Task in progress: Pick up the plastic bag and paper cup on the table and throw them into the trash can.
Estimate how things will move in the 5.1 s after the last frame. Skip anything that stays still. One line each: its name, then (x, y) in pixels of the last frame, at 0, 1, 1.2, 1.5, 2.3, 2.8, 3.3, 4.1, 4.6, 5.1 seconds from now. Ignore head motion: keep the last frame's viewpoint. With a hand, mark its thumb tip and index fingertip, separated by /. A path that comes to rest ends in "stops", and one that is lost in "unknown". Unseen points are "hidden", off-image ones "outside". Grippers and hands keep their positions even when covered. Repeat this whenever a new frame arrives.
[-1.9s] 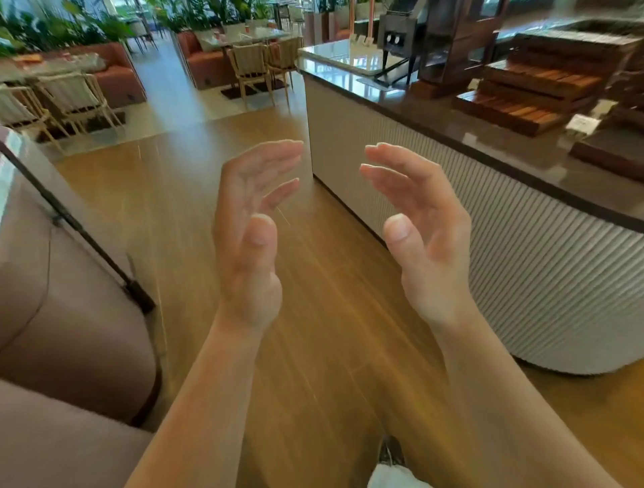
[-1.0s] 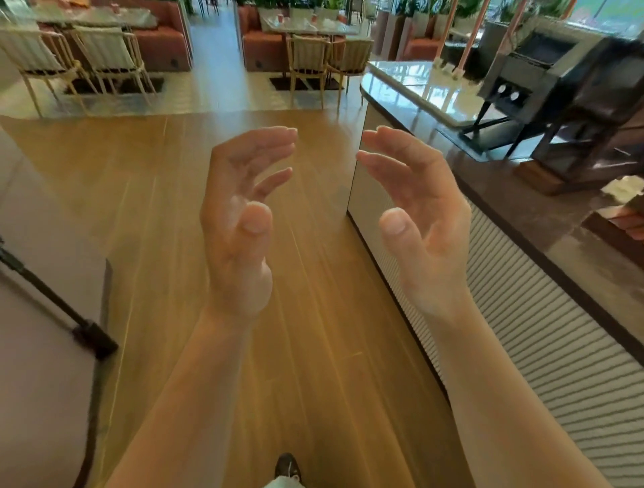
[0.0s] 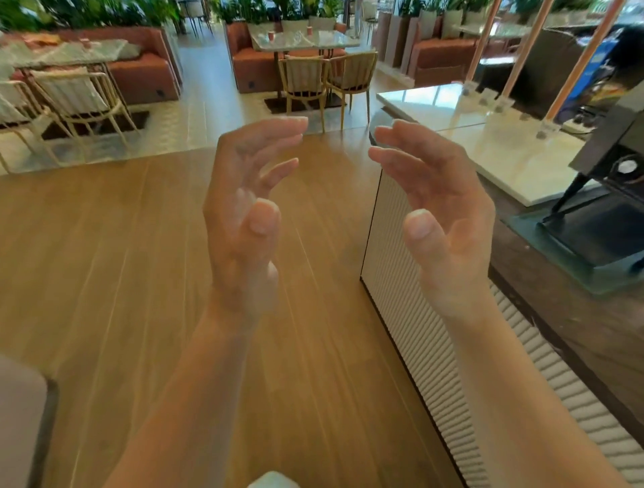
left hand: (267, 169)/(292, 123) (248, 15)/(255, 13) (256, 6)/(260, 7) outside outside outside outside outside outside outside
right hand: (412, 196)/(405, 130) (281, 21)/(290, 17) (284, 15)/(290, 12) outside outside outside outside outside outside outside

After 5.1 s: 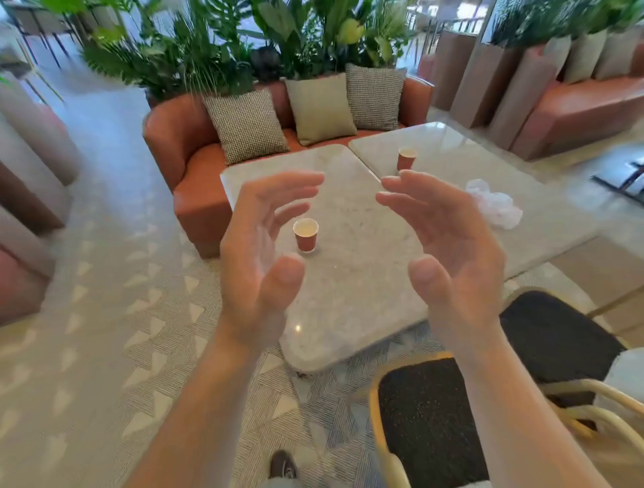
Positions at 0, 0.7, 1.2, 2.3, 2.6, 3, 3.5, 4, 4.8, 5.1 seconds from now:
red paper cup: (406, 160) (406, 160) (406, 160) (406, 160) (406, 160) (406, 160) (406, 160) (406, 160) (431, 137) (448, 133)
white plastic bag: (494, 205) (494, 205) (494, 205) (495, 201) (481, 187) (461, 177) (450, 172) (434, 183) (462, 161) (493, 157)
left hand: (296, 214)/(308, 173) (362, 87)/(379, 89) (486, 126)/(487, 134) (494, 191)/(503, 203) (472, 183)/(475, 186) (452, 164)/(457, 172) (439, 162)/(445, 166) (418, 167)/(391, 157) (443, 148)/(429, 133) (461, 150)/(448, 125)
right hand: (423, 231)/(412, 167) (420, 104)/(442, 87) (510, 142)/(516, 146) (485, 197)/(503, 194) (473, 176)/(489, 176) (451, 162)/(462, 161) (440, 161)/(444, 161) (433, 169)/(437, 170) (456, 146)/(464, 144) (486, 140)/(495, 137)

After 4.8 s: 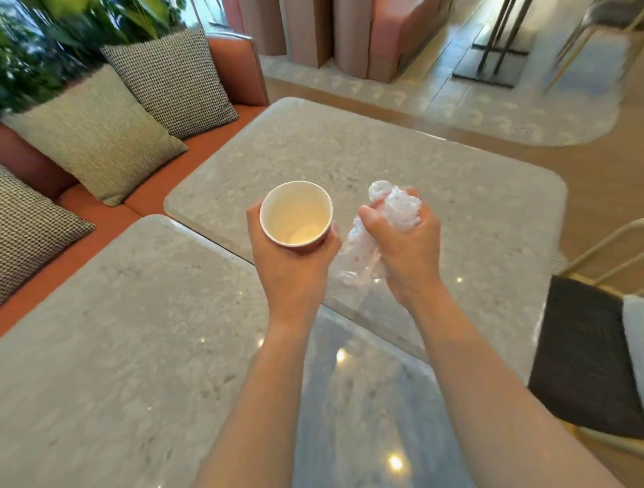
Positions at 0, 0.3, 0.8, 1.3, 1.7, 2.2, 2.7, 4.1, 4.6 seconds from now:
red paper cup: (297, 217) (374, 358) hidden hidden hidden hidden hidden outside outside
white plastic bag: (380, 223) (629, 410) hidden hidden hidden hidden hidden outside outside
left hand: (335, 227)/(287, 207) (451, 387)/(357, 323) unknown
right hand: (360, 212)/(375, 203) (542, 348)/(590, 346) unknown

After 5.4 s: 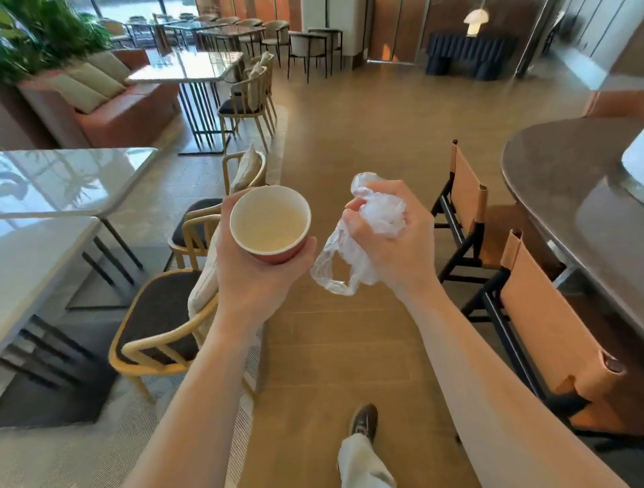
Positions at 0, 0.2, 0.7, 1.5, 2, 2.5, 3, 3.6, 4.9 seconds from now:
red paper cup: (271, 224) (305, 145) (302, 87) (300, 44) (299, 23) (282, 14) (285, 15) (286, 7) outside
white plastic bag: (363, 231) (369, 152) (343, 85) (326, 41) (321, 25) (301, 14) (302, 15) (298, 7) outside
left hand: (318, 240)/(264, 193) (333, 164)/(301, 125) (323, 97)/(299, 74) (311, 50)/(299, 37) (308, 28)/(298, 17) (290, 18)/(281, 10) (293, 19)/(285, 10) (292, 8)/(285, 3) (280, 0)/outside
right hand: (351, 205)/(363, 188) (360, 133)/(370, 122) (338, 72)/(343, 68) (322, 34)/(325, 30) (318, 19)/(320, 17) (298, 9)/(300, 6) (300, 12)/(301, 8) (296, 3)/(298, 1) outside

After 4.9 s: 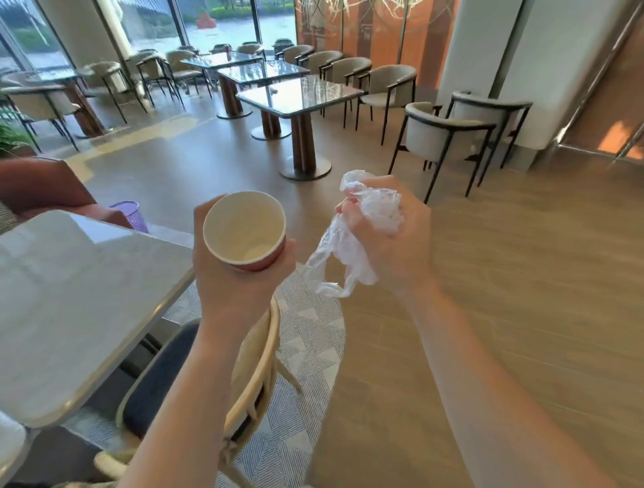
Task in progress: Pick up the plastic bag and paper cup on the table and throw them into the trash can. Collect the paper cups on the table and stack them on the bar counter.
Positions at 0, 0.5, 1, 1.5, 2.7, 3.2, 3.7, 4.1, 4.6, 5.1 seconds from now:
red paper cup: (245, 231) (260, 136) (246, 110) (209, 86) (106, 70) (73, 83) (56, 113) (77, 160) (54, 135) (45, 80)
white plastic bag: (357, 228) (322, 158) (284, 135) (233, 113) (124, 96) (90, 109) (90, 148) (108, 198) (123, 209) (123, 209)
left hand: (290, 241)/(240, 205) (282, 141)/(254, 125) (261, 114)/(241, 103) (223, 88)/(203, 80) (116, 73)/(99, 64) (83, 85)/(66, 78) (65, 113)/(48, 109) (84, 160)/(72, 159) (61, 135)/(47, 133) (47, 83)/(37, 76)
right hand: (345, 195)/(352, 182) (300, 116)/(305, 108) (271, 92)/(277, 88) (228, 70)/(231, 63) (117, 60)/(118, 57) (82, 76)/(79, 69) (65, 109)/(63, 107) (88, 166)/(84, 165) (63, 136)/(56, 135) (43, 69)/(30, 72)

